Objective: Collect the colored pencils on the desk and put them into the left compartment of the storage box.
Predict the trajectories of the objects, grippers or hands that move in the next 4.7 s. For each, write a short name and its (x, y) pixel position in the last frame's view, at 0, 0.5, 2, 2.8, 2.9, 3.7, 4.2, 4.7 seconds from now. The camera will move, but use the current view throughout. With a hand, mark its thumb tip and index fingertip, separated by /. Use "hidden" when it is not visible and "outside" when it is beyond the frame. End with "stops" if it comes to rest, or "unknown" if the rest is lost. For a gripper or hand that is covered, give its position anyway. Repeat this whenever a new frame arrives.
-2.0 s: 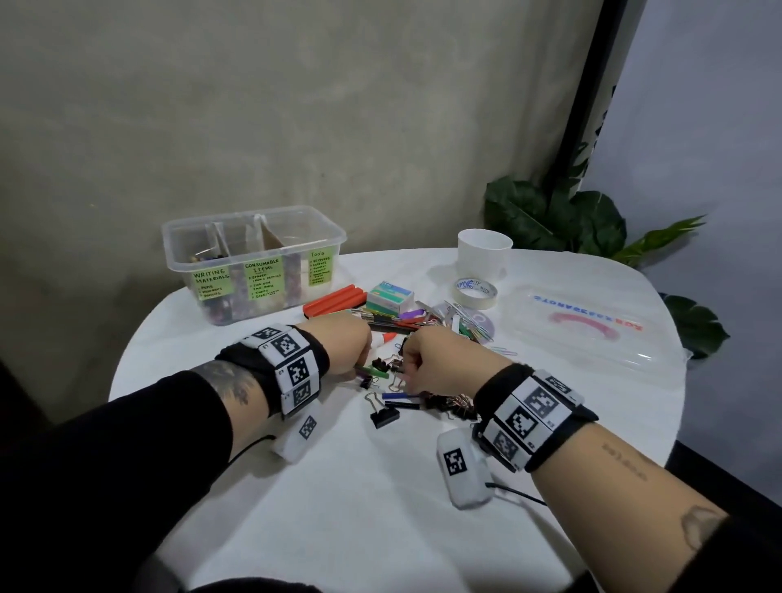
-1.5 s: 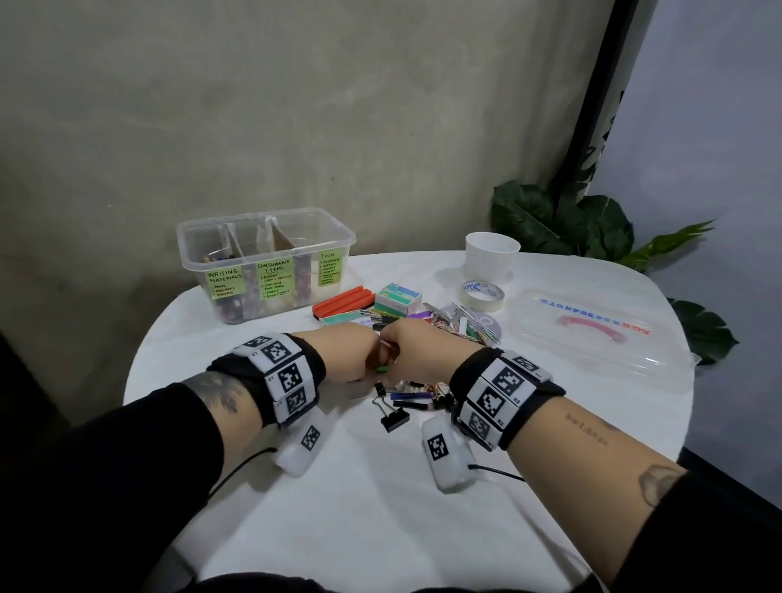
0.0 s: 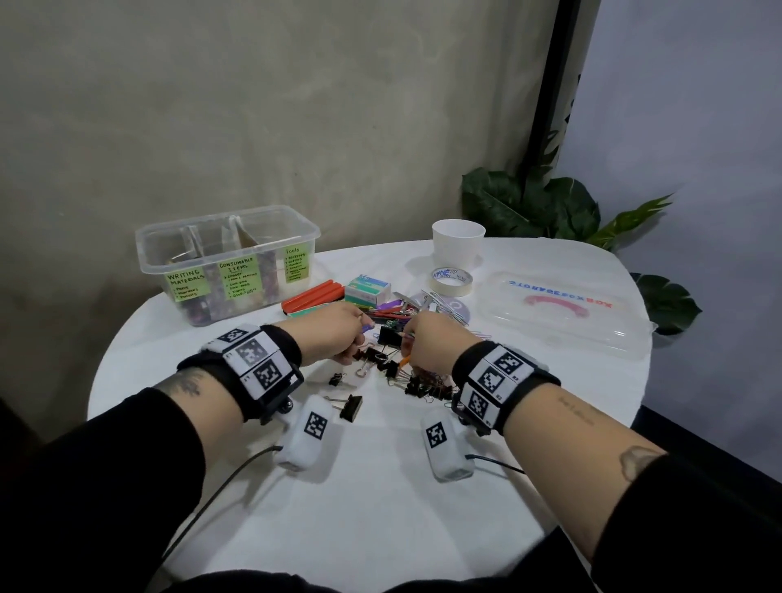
bunch of colored pencils: (365, 328) (388, 327) (446, 341) (317, 299) (327, 314) (339, 351) (334, 345) (334, 356)
left hand: (351, 327)/(372, 329) (402, 336)/(390, 353) (440, 362)/(443, 352) (330, 269)/(326, 284) (337, 285)/(342, 291) (330, 314)/(353, 317) (321, 306)/(342, 317) (341, 277)/(347, 323)
right hand: (416, 350)/(408, 356) (407, 338)/(413, 343) (470, 313)/(470, 316) (384, 317)/(403, 321) (382, 284)/(391, 302) (336, 340)/(324, 341) (328, 332)/(323, 341) (347, 305)/(358, 311)

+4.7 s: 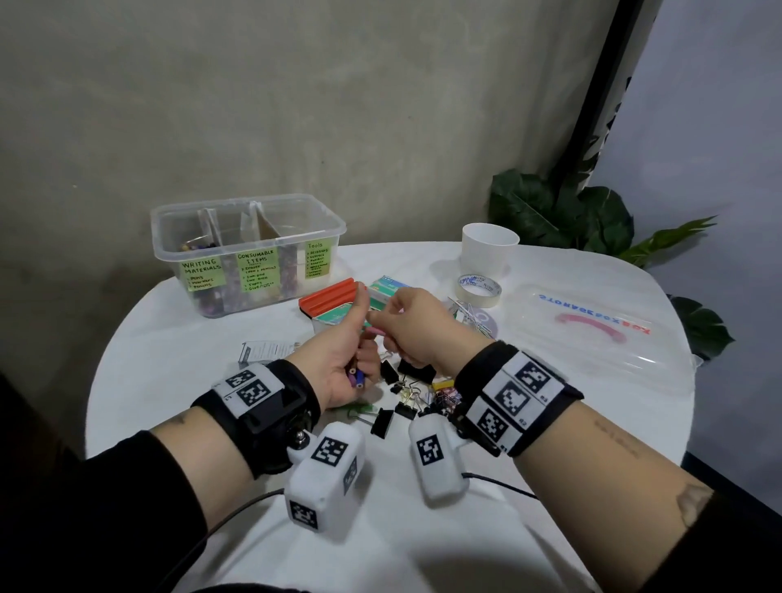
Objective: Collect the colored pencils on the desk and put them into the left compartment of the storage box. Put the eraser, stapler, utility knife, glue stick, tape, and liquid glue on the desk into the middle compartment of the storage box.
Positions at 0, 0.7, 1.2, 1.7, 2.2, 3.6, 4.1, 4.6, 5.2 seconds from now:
bunch of colored pencils: (357, 370) (365, 381) (351, 366) (329, 380) (282, 314) hidden hidden (198, 241) (198, 241)
purple and white ink box: (263, 353) (263, 353) (263, 353) (263, 353) (263, 353) (263, 353) (263, 353) (293, 363) (412, 299)
left hand: (370, 283)/(372, 333) (374, 296)/(370, 317) (353, 418)/(347, 400) (395, 332)/(379, 344) (284, 238)/(299, 267) unknown
right hand: (373, 314)/(386, 322) (335, 374)/(348, 287) (424, 404)/(419, 379) (383, 320)/(378, 323) (279, 304)/(283, 280) (245, 241)/(256, 255) (256, 248)/(252, 244) (390, 352)/(390, 341) (391, 320)/(396, 290)

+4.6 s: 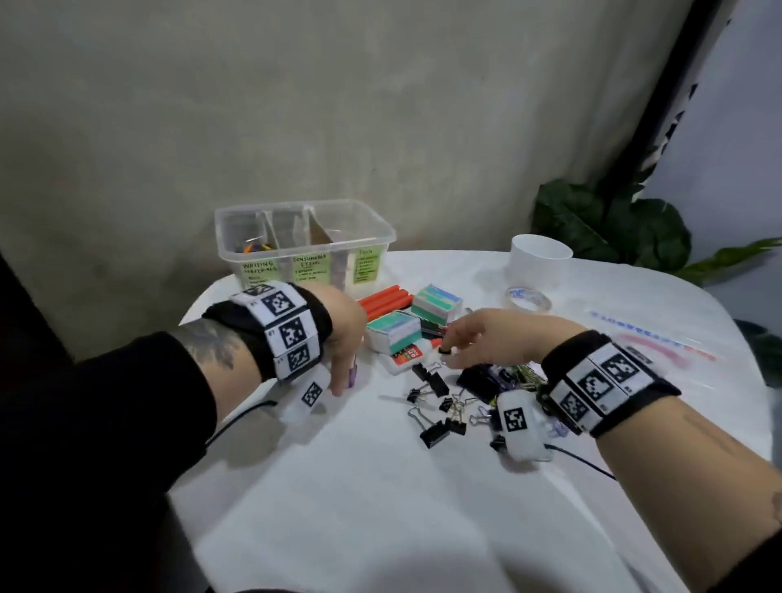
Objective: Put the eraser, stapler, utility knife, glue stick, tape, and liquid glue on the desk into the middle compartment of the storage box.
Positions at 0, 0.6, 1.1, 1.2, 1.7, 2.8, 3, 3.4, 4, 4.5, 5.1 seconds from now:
purple and white ink box: (351, 370) (480, 316) (469, 287) (457, 269) (398, 195) (360, 241) (357, 243) hidden hidden hidden hidden
small green and white box: (393, 331) (393, 331) (413, 307) (414, 281) hidden hidden hidden hidden hidden hidden hidden
small green and white box: (436, 304) (436, 304) (436, 304) (436, 304) (436, 304) (436, 304) (436, 304) (436, 304) (424, 226) (359, 229) hidden
left hand: (341, 393)/(338, 361) (490, 288)/(469, 296) (411, 325)/(384, 316) (416, 286)/(389, 278) (369, 230)/(360, 212) (349, 253)/(353, 236) (353, 251)/(355, 236) (343, 262)/(345, 263) (341, 259)/(344, 260) (336, 238)/(329, 238) (354, 249)/(338, 253)
right hand: (444, 365)/(443, 353) (451, 333)/(454, 303) (448, 286)/(446, 289) (439, 268)/(438, 271) (395, 202)/(405, 168) (366, 246)/(349, 250) (363, 238)/(353, 240) (423, 278)/(429, 267) (416, 228)/(417, 220) (346, 239)/(352, 236) (354, 231)/(361, 251)

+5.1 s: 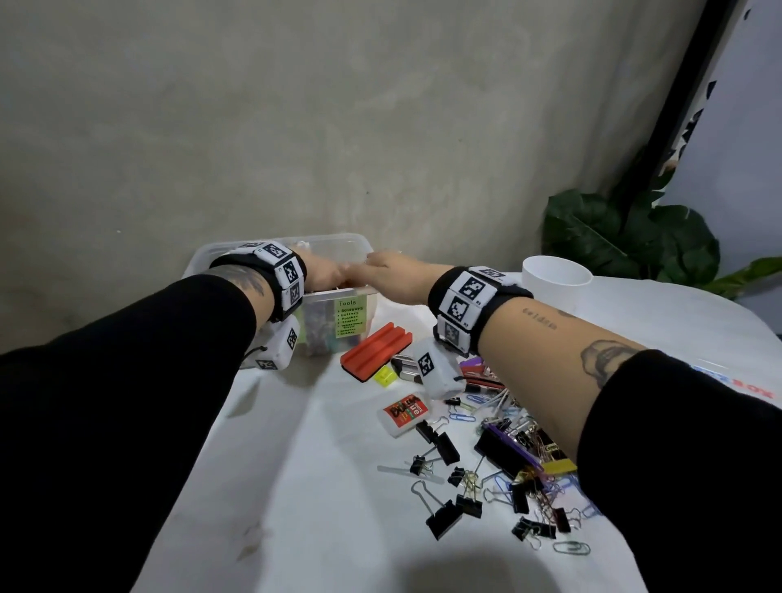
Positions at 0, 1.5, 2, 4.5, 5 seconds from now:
right hand: (343, 270)/(354, 288) (346, 265)/(346, 233) (370, 261)/(360, 260) unknown

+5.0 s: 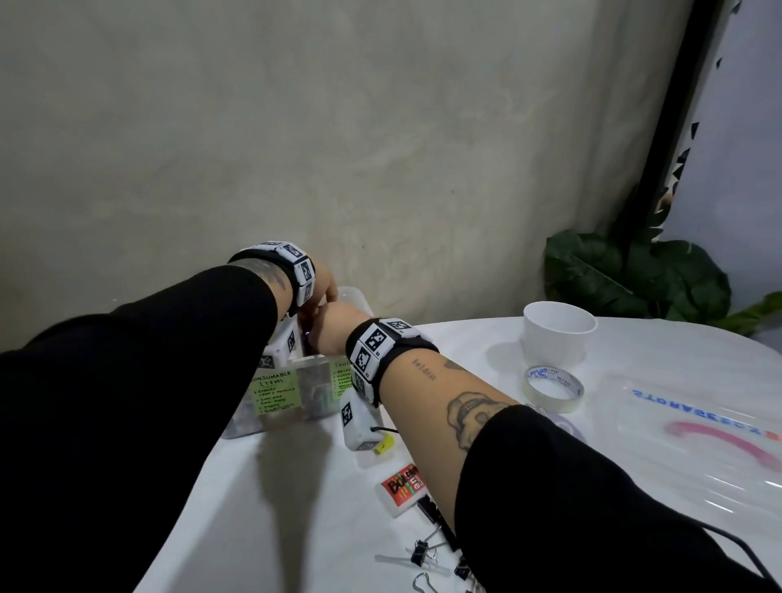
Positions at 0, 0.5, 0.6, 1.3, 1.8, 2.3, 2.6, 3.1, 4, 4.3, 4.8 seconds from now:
roll of white tape: (552, 389) (552, 389) (538, 379) (421, 297) (352, 311) (355, 314) (349, 326) hidden hidden hidden (345, 323)
white glue bottle with orange cap: (402, 487) (402, 487) (402, 487) (402, 487) (402, 487) (402, 487) (402, 487) (375, 410) hidden hidden (337, 339)
left hand: (307, 317)/(327, 311) (323, 304)/(316, 289) (344, 306)/(335, 290) (387, 279)/(367, 300) (352, 289)/(348, 305) (362, 320)/(343, 325) (355, 353)/(342, 354) (389, 348)/(364, 334) (354, 320)/(350, 328) (374, 340)/(362, 347) (383, 456)/(408, 441)
right hand: (311, 336)/(317, 332) (369, 292)/(352, 293) (427, 294)/(417, 297) (431, 305)/(443, 303) (363, 334)/(364, 339) (366, 333)/(379, 323) (432, 475)/(418, 448) (404, 407)/(406, 393) (369, 392)/(356, 368) (379, 381)/(357, 352) (379, 345)/(354, 339)

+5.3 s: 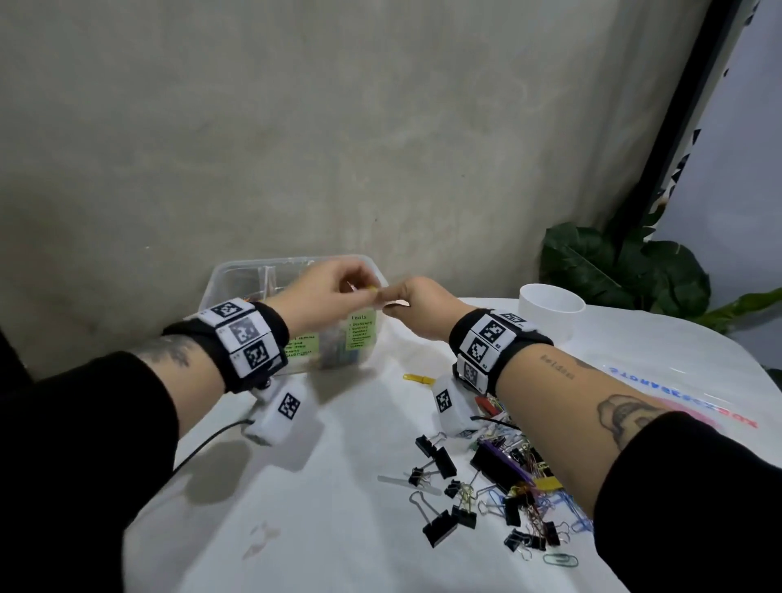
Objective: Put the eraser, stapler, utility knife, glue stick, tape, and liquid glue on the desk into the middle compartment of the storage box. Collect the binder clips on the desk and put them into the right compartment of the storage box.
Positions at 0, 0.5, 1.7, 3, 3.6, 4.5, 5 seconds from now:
bunch of black binder clips: (462, 485) (462, 485) (462, 485) (462, 485) (462, 485) (462, 485) (393, 519)
left hand: (375, 296)/(379, 293) (419, 331)/(421, 326) (431, 419)/(424, 406) (384, 425)/(360, 444) (425, 483)/(396, 433) (377, 552)/(387, 451) (413, 514)/(396, 486)
right hand: (387, 309)/(370, 305) (513, 366)/(500, 364) (498, 440)/(486, 433) (449, 506)/(463, 484) (472, 466)/(461, 458) (457, 501)/(474, 460) (423, 514)/(443, 505)

